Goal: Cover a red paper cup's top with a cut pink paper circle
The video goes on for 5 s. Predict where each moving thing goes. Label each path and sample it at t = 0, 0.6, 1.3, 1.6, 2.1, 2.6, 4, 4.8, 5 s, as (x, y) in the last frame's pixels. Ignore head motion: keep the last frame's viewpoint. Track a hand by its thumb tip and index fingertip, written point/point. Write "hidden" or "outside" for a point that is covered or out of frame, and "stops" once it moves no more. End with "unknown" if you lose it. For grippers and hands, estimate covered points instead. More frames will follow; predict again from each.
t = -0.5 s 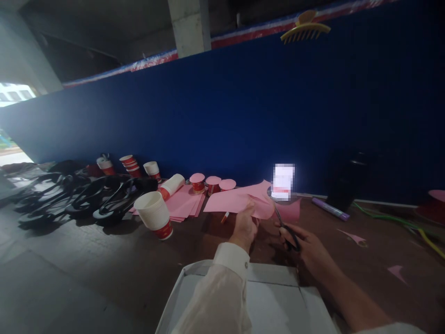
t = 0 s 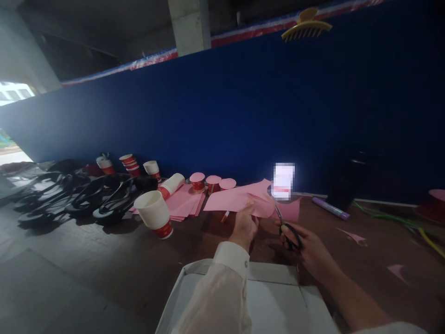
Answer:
pink paper sheet: (245, 199) (244, 198) (244, 198) (244, 198) (248, 199) (264, 205) (259, 203) stops
black-handled scissors: (284, 225) (284, 225) (284, 224) (284, 224) (288, 224) (297, 214) hidden (315, 213) (320, 217)
left hand: (256, 202)/(253, 198) (255, 203)/(253, 197) (257, 203)/(254, 199) (257, 203)/(254, 197) (261, 204)/(258, 199) (292, 214)/(289, 213) (270, 212)/(267, 209) (269, 212)/(264, 209) (267, 210)/(261, 207)
right hand: (281, 226)/(274, 224) (281, 227)/(275, 225) (280, 229)/(276, 226) (279, 228)/(275, 225) (285, 223)/(282, 221) (294, 222)/(294, 211) unknown

